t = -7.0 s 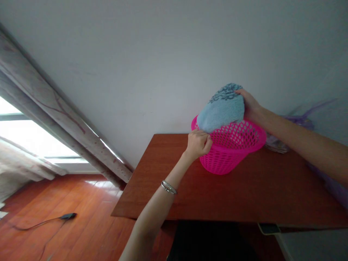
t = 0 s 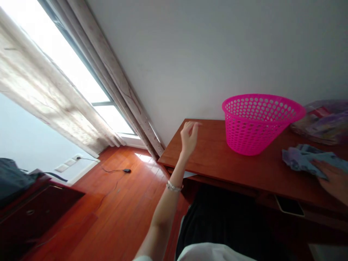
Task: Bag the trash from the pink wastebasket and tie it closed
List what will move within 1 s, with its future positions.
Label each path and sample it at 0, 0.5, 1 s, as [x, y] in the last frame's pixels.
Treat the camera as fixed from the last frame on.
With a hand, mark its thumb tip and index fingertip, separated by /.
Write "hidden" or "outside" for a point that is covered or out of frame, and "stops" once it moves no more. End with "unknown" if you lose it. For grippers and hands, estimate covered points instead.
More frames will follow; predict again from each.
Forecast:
left hand: [196, 125]/[200, 129] [181, 173]/[181, 178] [185, 175]/[182, 174]

